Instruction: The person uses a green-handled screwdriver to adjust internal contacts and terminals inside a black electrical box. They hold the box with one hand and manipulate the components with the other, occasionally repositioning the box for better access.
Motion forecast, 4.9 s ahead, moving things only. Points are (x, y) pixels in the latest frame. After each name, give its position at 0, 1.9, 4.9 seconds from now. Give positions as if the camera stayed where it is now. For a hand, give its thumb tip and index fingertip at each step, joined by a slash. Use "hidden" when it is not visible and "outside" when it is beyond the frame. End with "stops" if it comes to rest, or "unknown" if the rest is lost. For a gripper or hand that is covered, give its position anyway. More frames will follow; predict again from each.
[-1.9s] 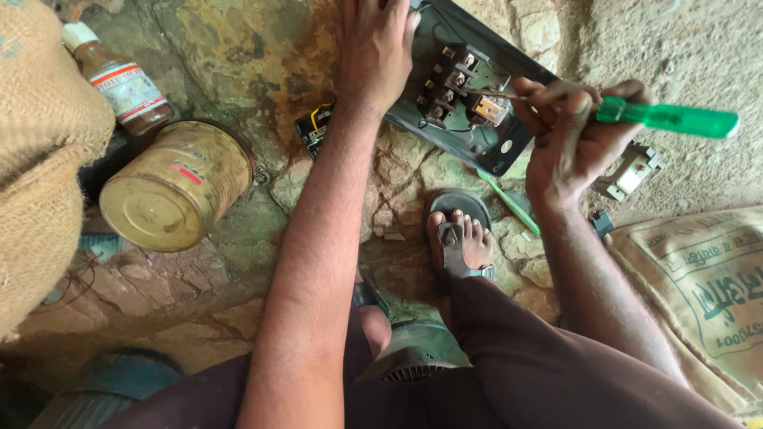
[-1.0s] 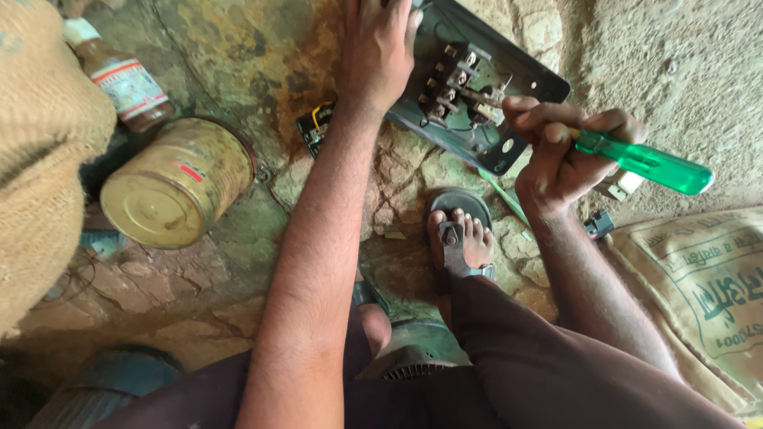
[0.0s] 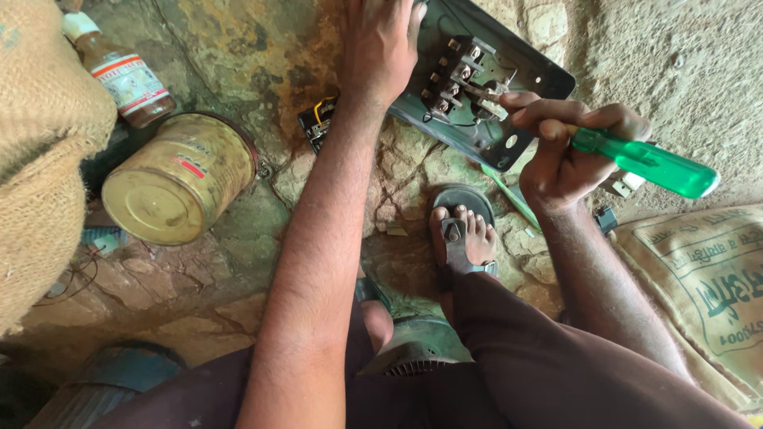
green-handled screwdriver: (587, 139) (558, 162) (587, 131)
right hand: (557, 116)/(585, 115) (530, 136)/(542, 139) (547, 113)/(578, 105)

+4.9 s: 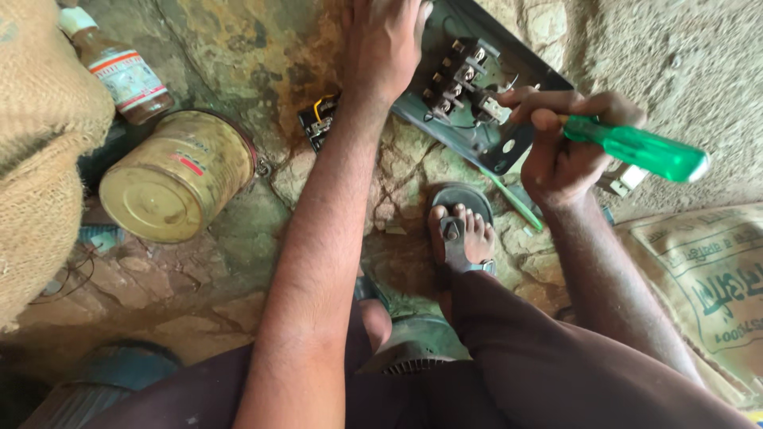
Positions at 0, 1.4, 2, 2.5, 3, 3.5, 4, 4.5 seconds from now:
green-handled screwdriver: (584, 130) (575, 149) (577, 144) (574, 135) (573, 129) (572, 138) (562, 150) (571, 140)
right hand: (546, 112)/(576, 104) (541, 120)/(552, 119) (539, 116)/(553, 112) (539, 112)/(569, 106) (534, 112)/(561, 106) (536, 114)/(555, 110) (524, 130)/(544, 123) (535, 119)/(562, 110)

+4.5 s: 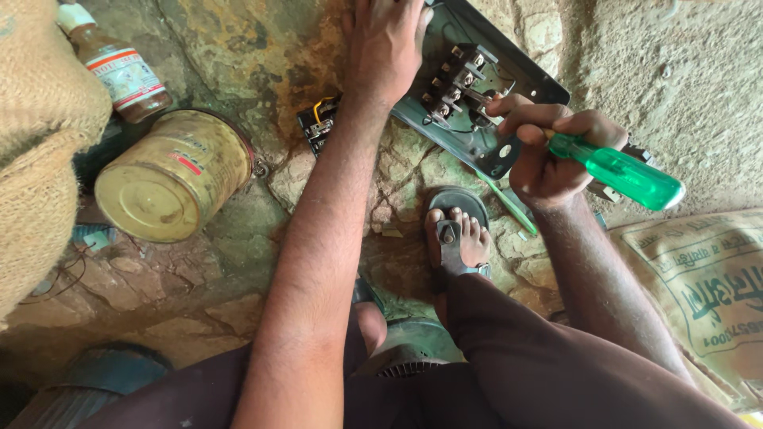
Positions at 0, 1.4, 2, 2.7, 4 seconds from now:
green-handled screwdriver: (568, 147) (595, 123) (653, 142) (582, 167) (515, 186)
right hand: (532, 125)/(560, 117) (556, 105)/(580, 102) (625, 124)/(654, 116) (560, 136)/(580, 148) (502, 222)/(497, 178)

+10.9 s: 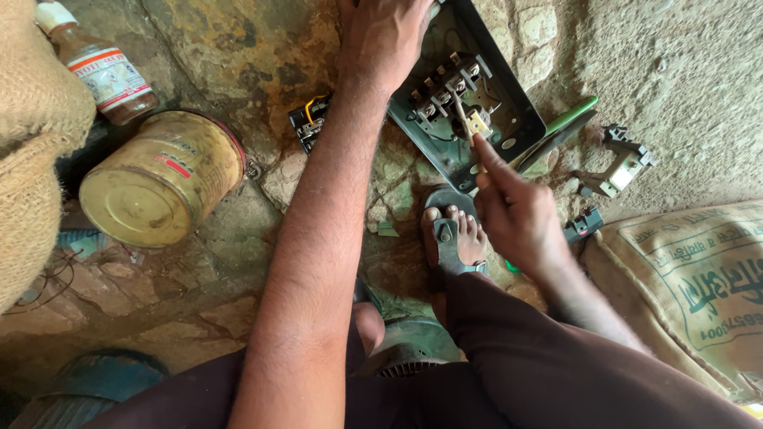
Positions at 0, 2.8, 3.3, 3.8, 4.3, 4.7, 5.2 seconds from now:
green-handled screwdriver: (483, 173) (507, 169) (520, 176) (523, 180) (520, 175) stops
right hand: (482, 182)/(481, 137) (506, 169)/(485, 130) (513, 188)/(497, 147) (513, 187)/(493, 143) (516, 187)/(493, 140) stops

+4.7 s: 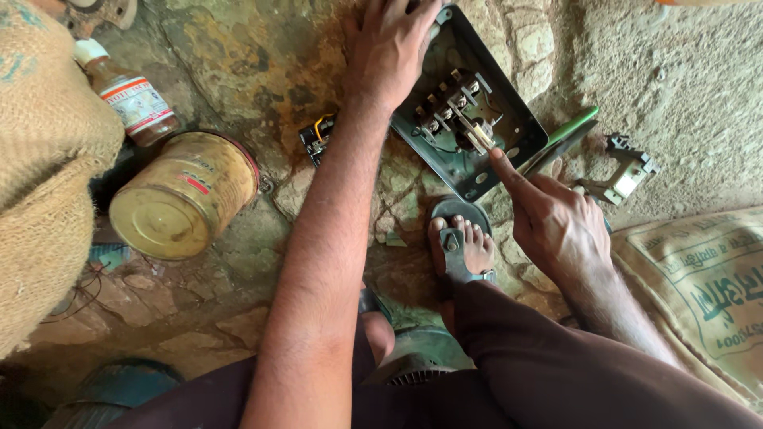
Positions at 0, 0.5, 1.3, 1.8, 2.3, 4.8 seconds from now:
green-handled screwdriver: (521, 180) (520, 178) (521, 182) (521, 181) (514, 181) (535, 170)
right hand: (527, 195)/(494, 148) (523, 193)/(490, 147) (523, 194)/(496, 147) (517, 195)/(497, 151) (510, 188)/(489, 155) (528, 180)/(510, 137)

